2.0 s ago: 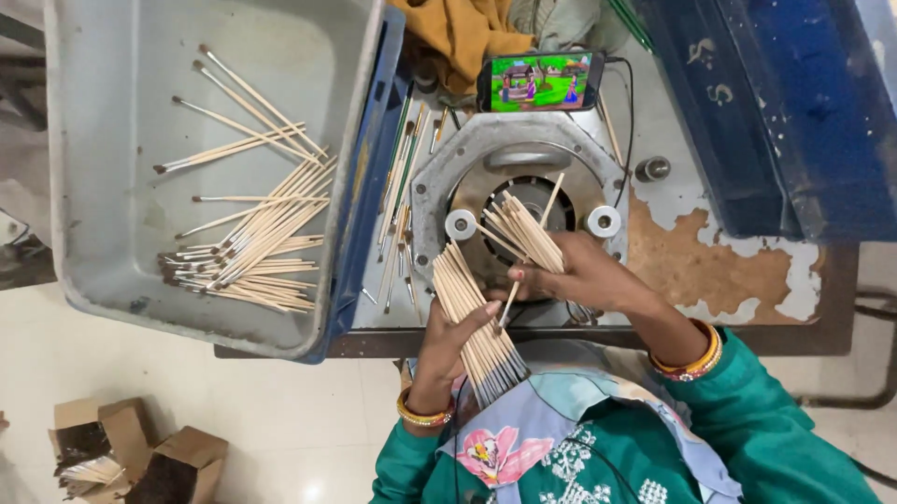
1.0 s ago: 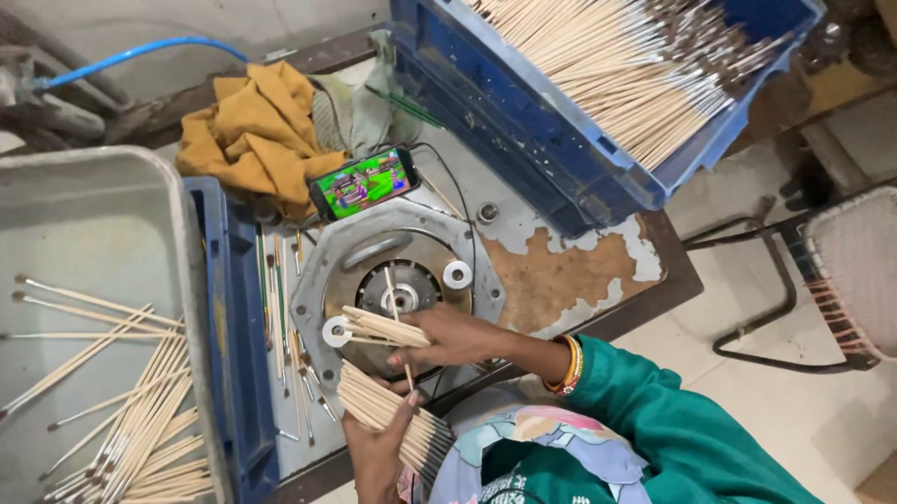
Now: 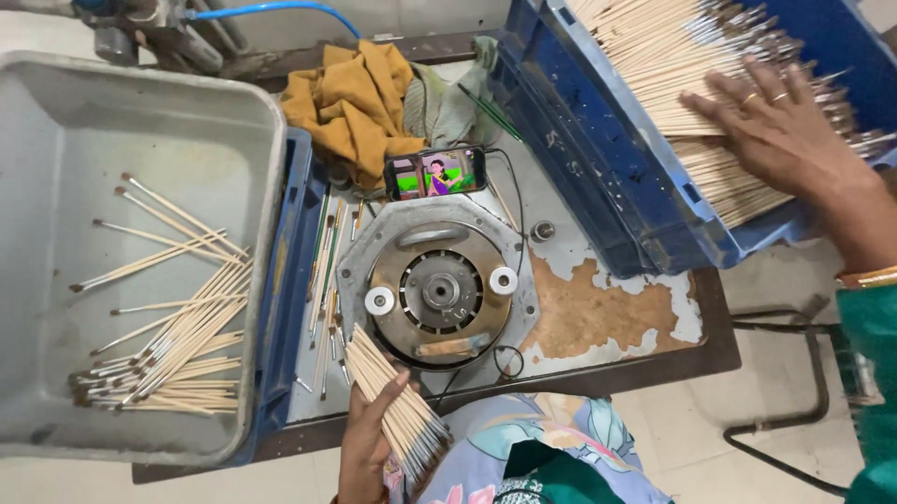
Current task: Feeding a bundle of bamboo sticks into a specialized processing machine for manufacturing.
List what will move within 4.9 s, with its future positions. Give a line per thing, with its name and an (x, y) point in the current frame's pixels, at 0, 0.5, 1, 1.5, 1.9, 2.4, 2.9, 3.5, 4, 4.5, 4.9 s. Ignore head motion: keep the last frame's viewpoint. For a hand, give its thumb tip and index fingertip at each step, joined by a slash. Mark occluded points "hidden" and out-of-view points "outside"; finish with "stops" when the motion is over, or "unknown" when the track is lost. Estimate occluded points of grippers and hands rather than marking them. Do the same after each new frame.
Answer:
large bundle of wooden-handled brushes: (398, 403) (397, 405) (386, 404) (377, 406) (380, 406) (372, 401) (392, 397) (387, 400) (386, 404) (394, 390) (379, 398)
small bunch of wooden-handled brushes: hidden hidden (444, 357) (435, 295) (438, 295) (430, 289) (424, 363) (447, 291) (439, 297) (417, 367) (443, 292)
left hand: (400, 379)/(390, 361) (399, 384)/(395, 369) (410, 395)/(401, 365) (379, 384)/(373, 371) (399, 395)/(388, 375) (377, 381)/(377, 370) (412, 394)/(405, 375) (400, 384)/(395, 370) (384, 376)/(381, 365) (417, 383)/(410, 364) (394, 378)/(384, 369)
right hand: (709, 142)/(685, 97) (738, 120)/(700, 92) (451, 343)/(453, 341) (435, 305)/(432, 294) (429, 320)/(422, 315) (444, 296)/(433, 282) (441, 361)/(436, 350) (439, 309)/(433, 298) (462, 298)/(447, 280) (442, 353)/(430, 341) (462, 296)/(450, 283)

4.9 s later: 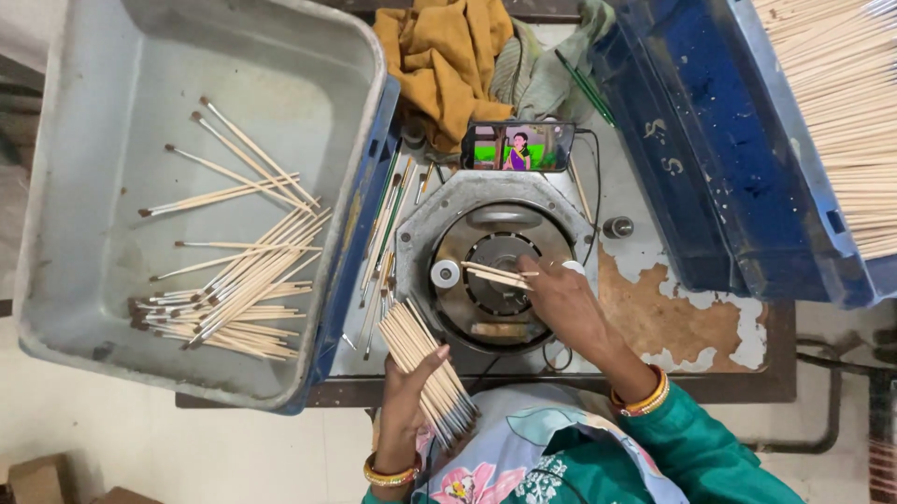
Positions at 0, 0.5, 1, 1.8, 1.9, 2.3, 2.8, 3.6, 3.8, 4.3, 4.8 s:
large bundle of wooden-handled brushes: (428, 372) (441, 381) (438, 378) (437, 378) (442, 378) (442, 379) (448, 370) (433, 379) (438, 375) (443, 376) (446, 372)
small bunch of wooden-handled brushes: (513, 279) (523, 333) (512, 283) (507, 284) (516, 314) (513, 284) (481, 351) (513, 285) (519, 291) (513, 283) (481, 353)
left hand: (445, 356)/(434, 344) (465, 368)/(460, 353) (448, 364)/(444, 349) (452, 367)/(447, 351) (464, 370)/(457, 353) (449, 355)/(446, 343) (470, 372)/(463, 346) (439, 362)/(431, 348) (453, 367)/(445, 348) (444, 349)/(443, 345) (469, 375)/(460, 350)
right hand: (532, 286)/(521, 270) (533, 341)/(519, 317) (523, 294)/(513, 279) (520, 295)/(506, 277) (515, 320)/(497, 301) (542, 289)/(528, 268) (512, 344)/(496, 320) (531, 293)/(518, 274) (527, 304)/(506, 280) (542, 288)/(528, 265) (513, 343)/(492, 324)

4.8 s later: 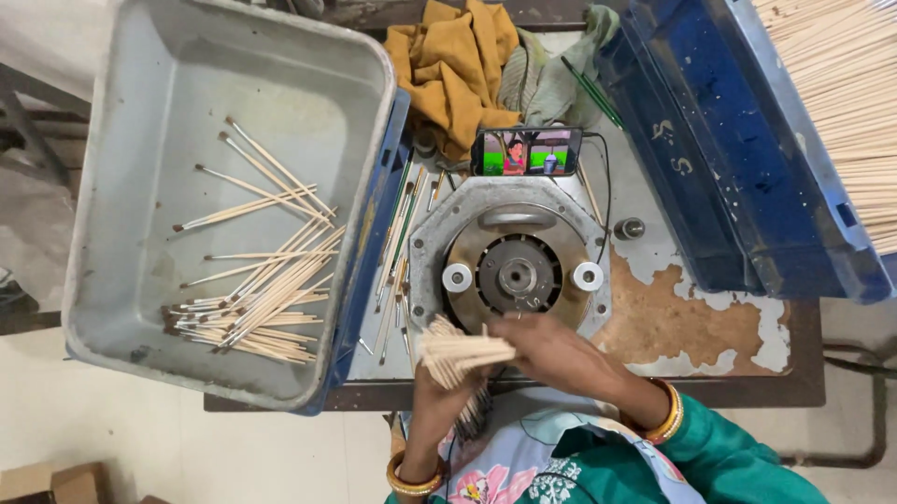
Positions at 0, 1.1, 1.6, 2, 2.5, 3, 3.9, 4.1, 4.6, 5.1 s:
small bunch of wooden-handled brushes: (488, 350) (530, 280) (514, 314) (517, 288) (488, 354) (520, 282) (522, 290) (520, 315) (530, 292) (526, 282)
left hand: (476, 373)/(467, 348) (467, 354)/(466, 344) (481, 367)/(475, 350) (457, 355)/(454, 345) (476, 372)/(471, 350) (453, 355)/(449, 343) (462, 363)/(456, 355) (476, 366)/(468, 353) (461, 355)/(457, 346) (465, 351)/(457, 341)
right hand: (519, 341)/(498, 321) (553, 304)/(538, 275) (519, 327)/(506, 300) (547, 288)/(534, 267) (516, 347)/(494, 322) (539, 287)/(531, 265) (538, 289)/(522, 273) (521, 329)/(507, 302) (548, 310)/(537, 278) (543, 288)/(533, 265)

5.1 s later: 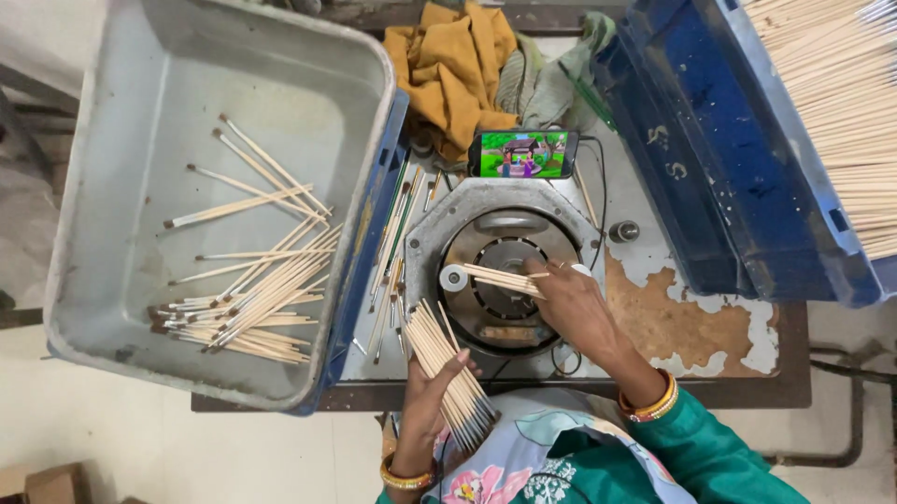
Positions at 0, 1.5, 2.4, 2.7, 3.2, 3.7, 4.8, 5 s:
large bundle of wooden-handled brushes: (450, 374) (446, 391) (465, 390) (440, 373) (448, 390) (453, 382) stops
small bunch of wooden-handled brushes: (521, 284) (629, 268) (499, 376) (598, 294) (528, 295) (527, 291) (525, 291) (511, 340)
left hand: (462, 354)/(454, 344) (452, 363)/(447, 353) (492, 392)/(485, 364) (453, 353)/(451, 350) (467, 376)/(459, 360) (457, 360)/(455, 350) (465, 370)/(461, 356) (482, 379)/(474, 357)
right hand: (539, 290)/(529, 267) (600, 279)/(606, 267) (513, 384)/(504, 359) (577, 307)/(573, 290) (528, 307)/(518, 287) (547, 294)/(530, 270) (541, 303)/(525, 278) (515, 355)/(502, 323)

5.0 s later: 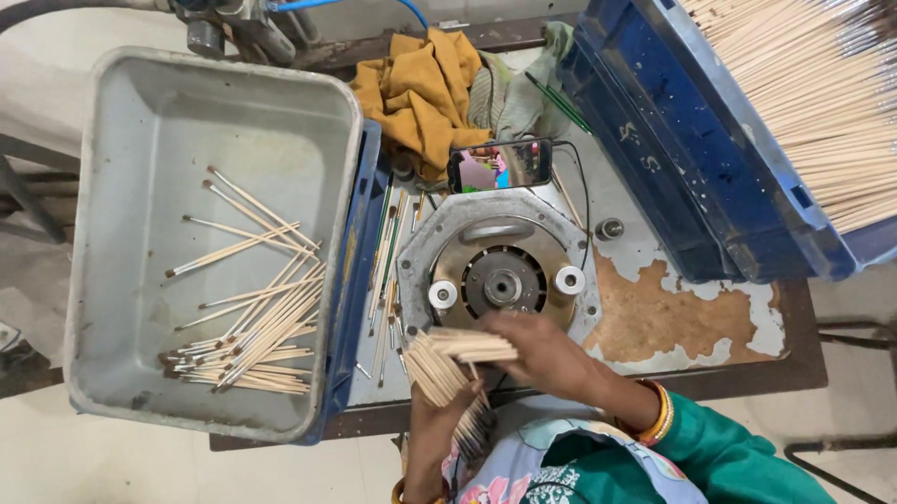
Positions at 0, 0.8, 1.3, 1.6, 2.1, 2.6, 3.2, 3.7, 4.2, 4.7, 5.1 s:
small bunch of wooden-handled brushes: (491, 346) (488, 344) (505, 297) (498, 321) (500, 297) (491, 368) (508, 302) (514, 301) (493, 372) (510, 305) (494, 366)
left hand: (475, 388)/(465, 367) (472, 386)/(466, 373) (450, 377)/(447, 364) (468, 378)/(461, 362) (448, 372)/(446, 360) (473, 381)/(469, 362) (465, 382)/(459, 368) (461, 373)/(461, 363) (475, 387)/(471, 371) (457, 380)/(451, 372) (473, 381)/(469, 364)
right hand: (496, 360)/(479, 330) (499, 359)/(486, 332) (519, 300)/(505, 277) (505, 337)/(491, 307) (515, 298)/(500, 280) (513, 371)/(496, 351) (508, 315)/(495, 291) (529, 301)/(512, 279) (496, 376)/(488, 355) (521, 302)/(504, 276) (508, 368)/(497, 348)

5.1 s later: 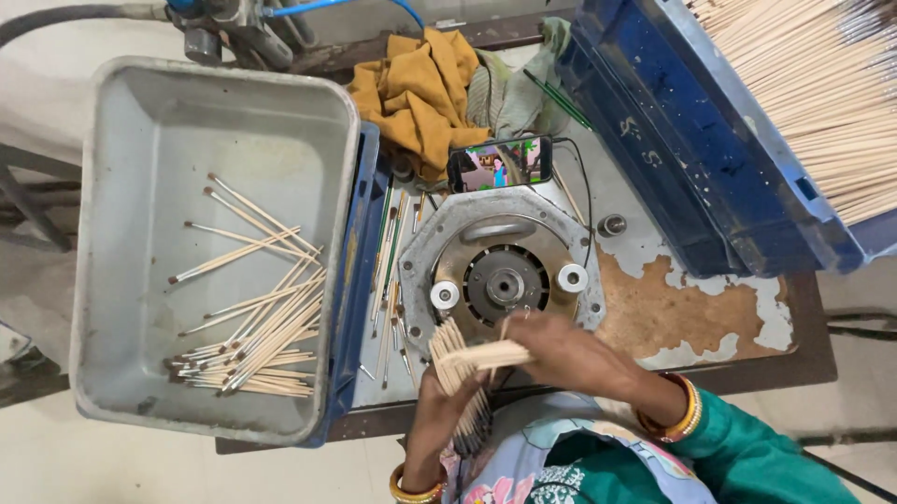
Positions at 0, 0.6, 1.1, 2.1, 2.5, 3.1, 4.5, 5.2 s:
large bundle of wooden-handled brushes: (460, 384) (453, 378) (461, 381) (464, 363) (460, 369) (423, 387) (229, 255) (198, 341)
small bunch of wooden-handled brushes: (502, 354) (511, 295) (518, 288) (517, 292) (509, 295) (639, 312) hidden hidden
loose pile of wooden-handled brushes: (256, 336) (256, 336) (256, 336) (256, 336) (256, 336) (256, 336) (256, 336) (210, 359)
left hand: (480, 368)/(476, 351) (470, 365)/(464, 350) (468, 364)/(464, 349) (487, 361)/(475, 342) (483, 365)/(470, 346) (425, 359)/(425, 357) (258, 271)/(226, 242) (203, 336)/(204, 323)
right hand: (516, 356)/(504, 336) (519, 305)/(498, 279) (536, 292)/(519, 268) (503, 312)/(500, 293) (493, 315)/(489, 300) (617, 340)/(607, 308) (687, 253)/(681, 224) (667, 255)/(664, 233)

